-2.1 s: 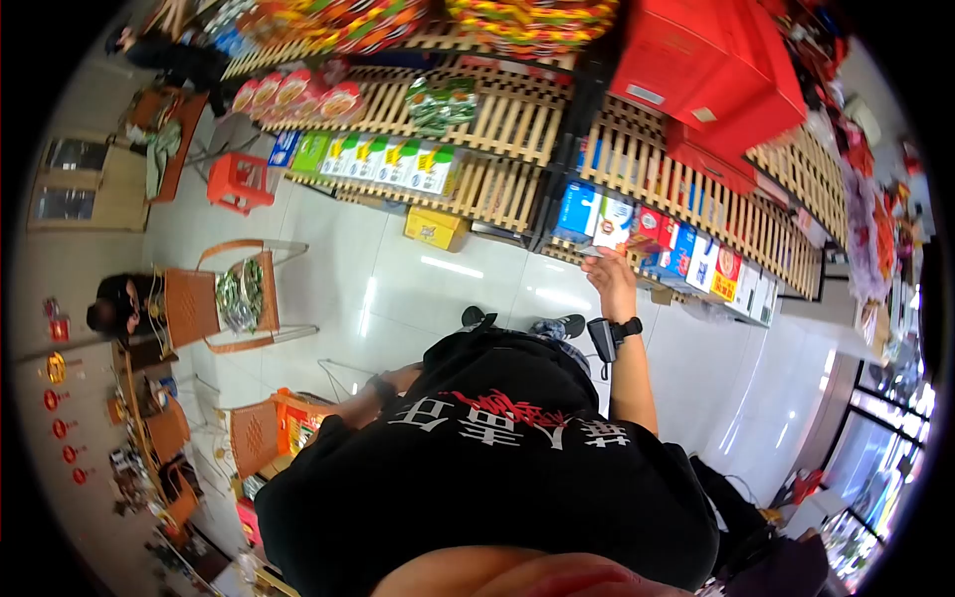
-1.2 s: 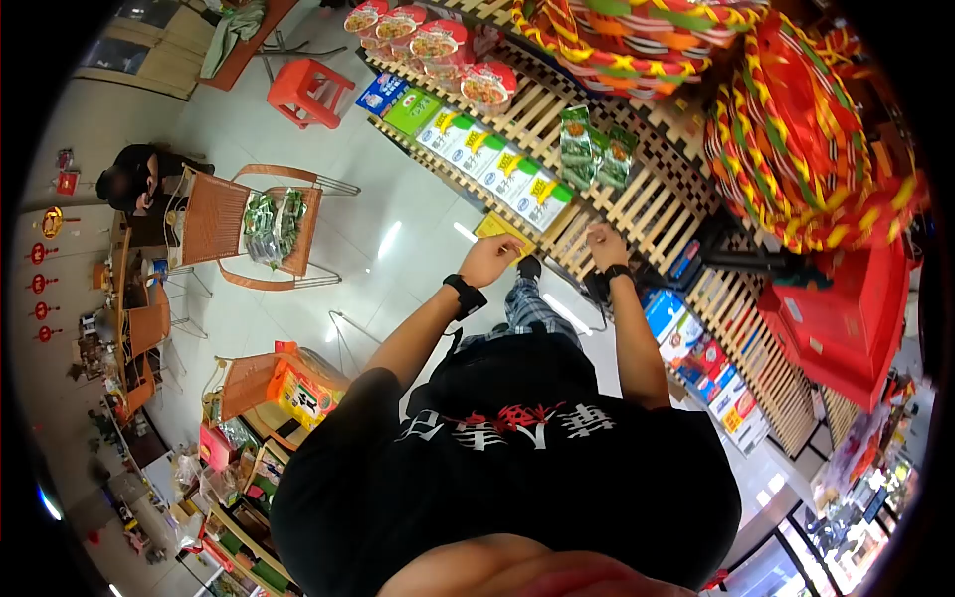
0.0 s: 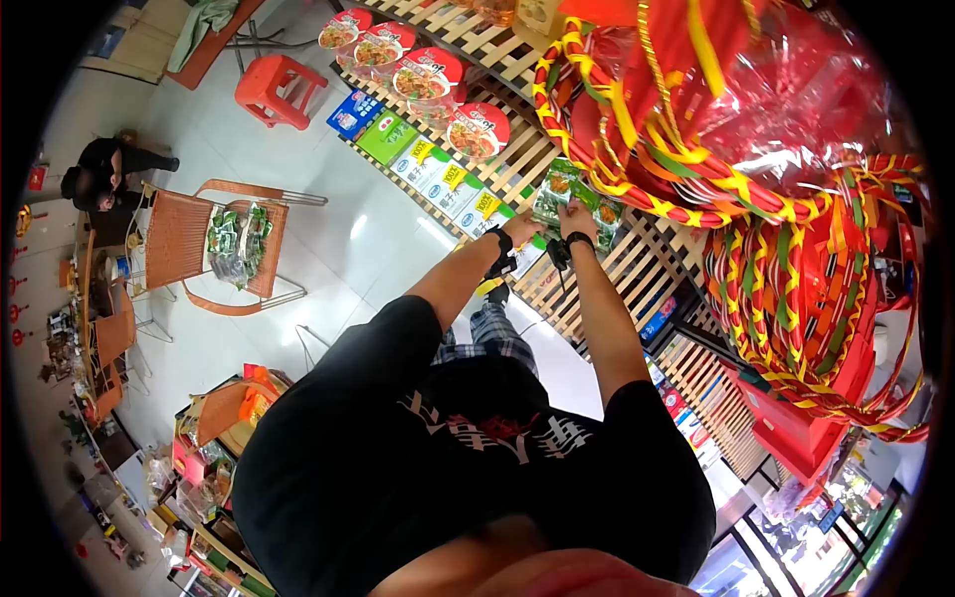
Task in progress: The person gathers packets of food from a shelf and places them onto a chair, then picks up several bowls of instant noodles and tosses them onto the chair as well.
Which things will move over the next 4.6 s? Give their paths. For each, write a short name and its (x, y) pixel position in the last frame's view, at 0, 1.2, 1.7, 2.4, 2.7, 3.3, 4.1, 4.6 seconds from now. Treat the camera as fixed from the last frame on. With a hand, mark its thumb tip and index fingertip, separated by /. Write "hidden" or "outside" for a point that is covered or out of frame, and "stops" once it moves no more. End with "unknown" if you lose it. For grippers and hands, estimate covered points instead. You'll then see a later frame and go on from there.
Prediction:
green snack packet: (554, 194) (308, 318) (259, 330) (197, 265) (200, 245) (207, 239) (229, 280) (263, 289)
left hand: (548, 219)/(540, 213) (305, 345)/(309, 335) (261, 345)/(271, 342) (193, 274)/(197, 279) (197, 257)/(200, 263) (201, 251)/(203, 252) (235, 281)/(238, 287) (265, 289)/(279, 296)
right hand: (562, 202)/(571, 203) (317, 319)/(324, 314) (264, 332)/(264, 324) (202, 261)/(207, 258) (202, 243)/(208, 237) (208, 241)/(212, 236) (224, 276)/(228, 271) (253, 273)/(252, 278)

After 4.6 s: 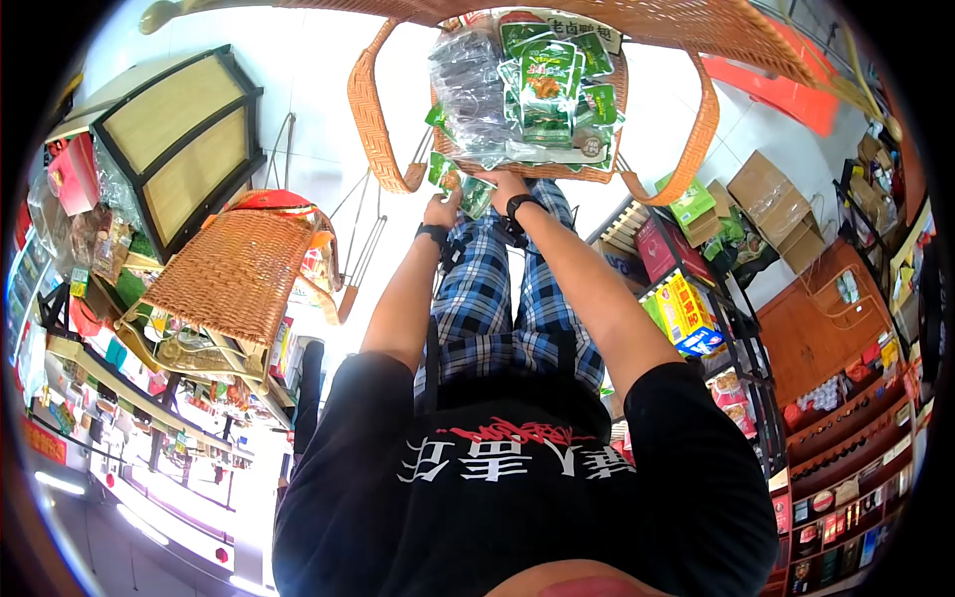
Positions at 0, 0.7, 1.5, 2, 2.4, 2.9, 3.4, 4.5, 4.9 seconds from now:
green snack packet: (460, 184) (460, 158) (456, 182) hidden hidden hidden hidden hidden hidden
left hand: (459, 183)/(454, 199) (469, 165)/(463, 170) (433, 201)/(431, 199) (328, 339)/(325, 319) (343, 357)/(338, 338) (408, 349)/(403, 332) (459, 344)/(456, 329) (569, 464)/(569, 459) (549, 470)/(544, 467)
right hand: (491, 188)/(475, 172) (516, 162)/(521, 160) (624, 372)/(620, 349) (585, 513)/(594, 507) (539, 503)/(545, 499) (546, 529)/(553, 524) outside outside (498, 484)/(501, 476)

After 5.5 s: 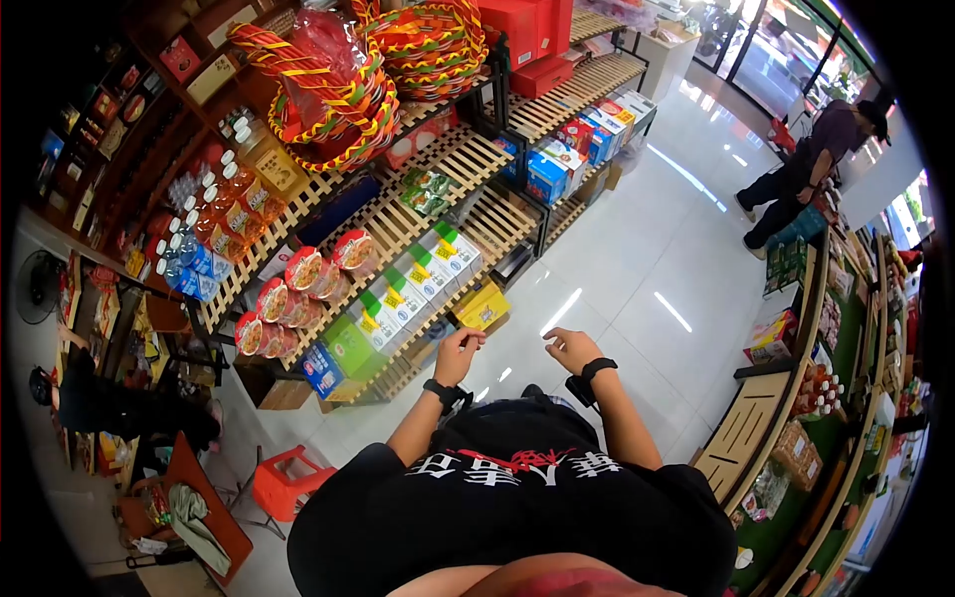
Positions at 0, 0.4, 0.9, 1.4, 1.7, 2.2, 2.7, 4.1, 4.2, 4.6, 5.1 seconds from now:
green snack packet: (421, 199) (421, 199) (421, 199) (421, 199) (422, 196) (447, 194) (477, 210) (461, 435) (449, 438) (425, 453) (402, 536)
left hand: (476, 334)/(481, 332) (457, 297)/(460, 295) (437, 232)/(441, 234) (432, 207)/(443, 219) (430, 208)/(434, 213) (455, 198)/(460, 204) (494, 240)/(495, 244) (471, 441)/(472, 447) (458, 445)/(464, 453) (446, 453)/(458, 462) (416, 551)/(424, 551)
right hand: (550, 345)/(548, 336) (540, 324)/(538, 318) (523, 278)/(522, 275) (501, 245)/(500, 245) (496, 209)/(494, 210) (459, 205)/(458, 211) (493, 224)/(494, 220) (442, 418)/(437, 419) (428, 423)/(422, 424) (402, 460)/(404, 458) (384, 516)/(384, 517)

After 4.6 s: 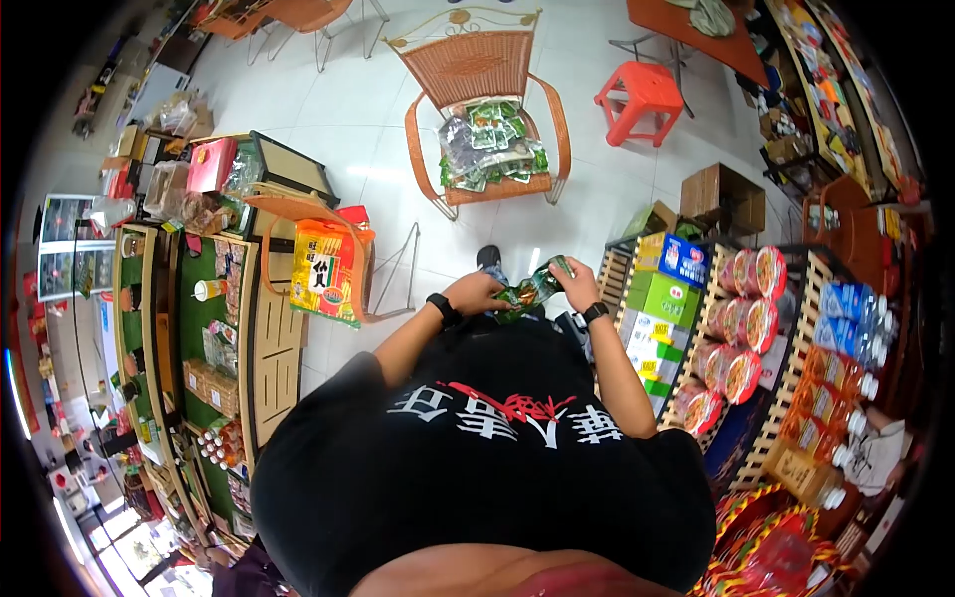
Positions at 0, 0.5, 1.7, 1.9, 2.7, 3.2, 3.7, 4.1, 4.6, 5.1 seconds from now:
green snack packet: (533, 290) (507, 172) (488, 167) (498, 184) (517, 184) stops
left hand: (511, 304)/(496, 296) (478, 163)/(471, 165) (465, 171)/(471, 177) (474, 189)/(476, 198) (496, 185)/(495, 190) (494, 177)/(497, 183) (494, 171)/(491, 175) (499, 185)/(499, 187) (459, 159)/(459, 162) (429, 200)/(431, 203)
right hand: (552, 262)/(552, 261) (535, 172)/(535, 168) (504, 148)/(507, 149) (510, 167)/(515, 170) (536, 172)/(540, 177) (535, 176)/(535, 178) (528, 174)/(532, 177) (534, 178)/(536, 182) (561, 155)/(564, 160) (531, 127)/(532, 129)

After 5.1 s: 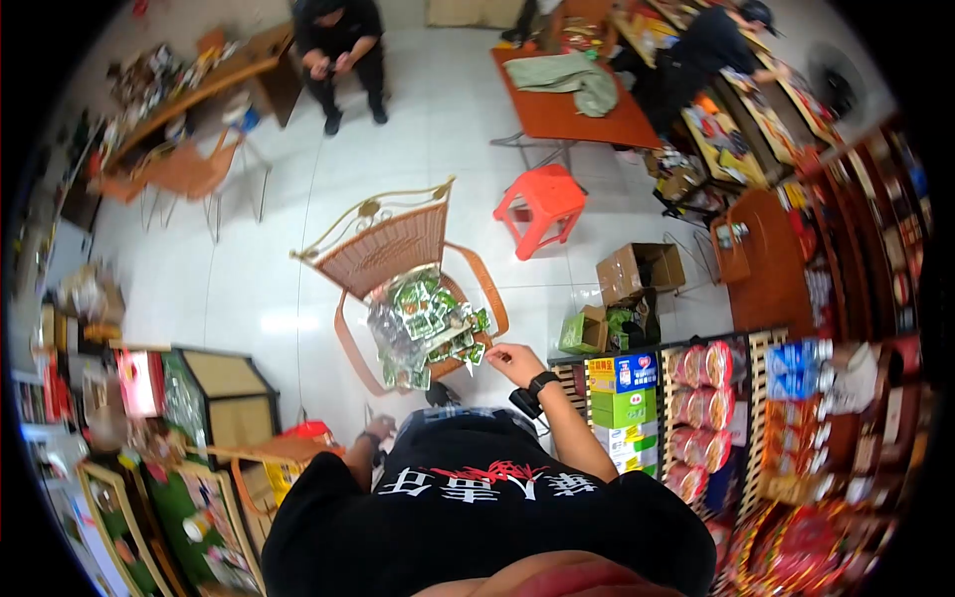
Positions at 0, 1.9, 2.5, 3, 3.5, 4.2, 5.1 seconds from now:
green snack packet: hidden (679, 544) (679, 544) (679, 544) (681, 548) (665, 561) (637, 574)
left hand: (394, 415)/(395, 415) (560, 449)/(559, 449) (601, 490)/(596, 488) (600, 528)/(601, 531) (536, 512)/(535, 510) (629, 526)/(633, 520) (654, 566)/(641, 563)
right hand: (491, 356)/(491, 353) outside (613, 595)/(614, 594) (665, 579)/(672, 577) (659, 552)/(665, 549) (642, 561)/(652, 559) (644, 575)/(647, 568)

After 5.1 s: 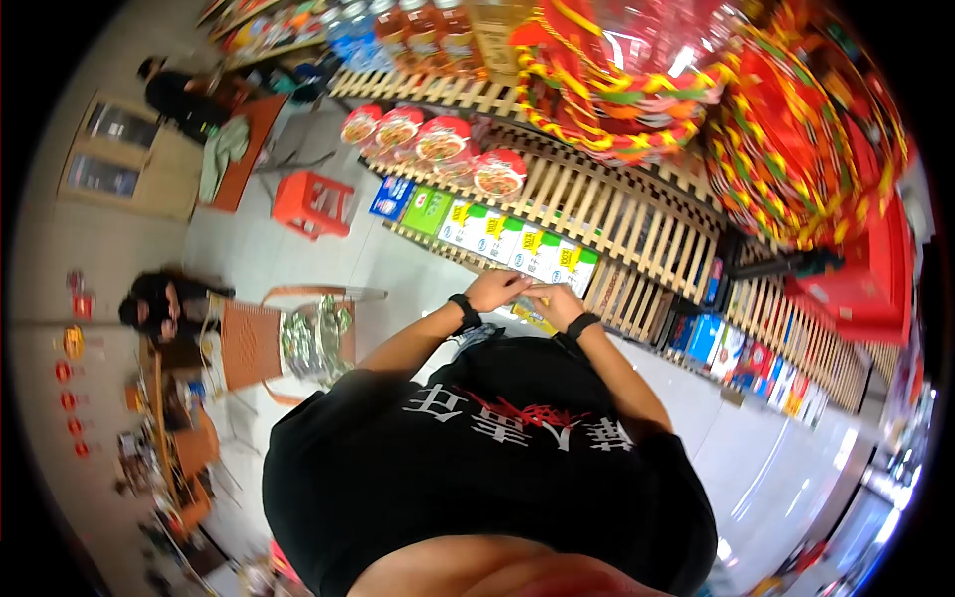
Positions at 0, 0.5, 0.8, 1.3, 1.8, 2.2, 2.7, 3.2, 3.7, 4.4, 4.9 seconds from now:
green snack packet: (528, 304) (434, 349) (464, 355) (464, 355) (464, 355) (464, 355) (464, 355) (462, 354) (475, 356) (427, 358) (379, 372)
left hand: (528, 277)/(519, 290) (473, 362)/(476, 366) (417, 339)/(416, 341) (391, 373)/(395, 374) (383, 389)/(387, 388) (419, 369)/(423, 370) (436, 364)/(439, 363) (444, 357)/(446, 355) (458, 358)/(459, 352) (410, 365)/(411, 365) (352, 396)/(348, 388)
right hand: (534, 296)/(523, 288) (489, 313)/(475, 314) (516, 333)/(509, 333) (493, 336)/(492, 335) (434, 316)/(435, 318) (433, 312)/(435, 313) (435, 342)/(437, 342) (448, 346)/(448, 345) (464, 349)/(464, 348) (415, 345)/(416, 346) (371, 359)/(370, 360)

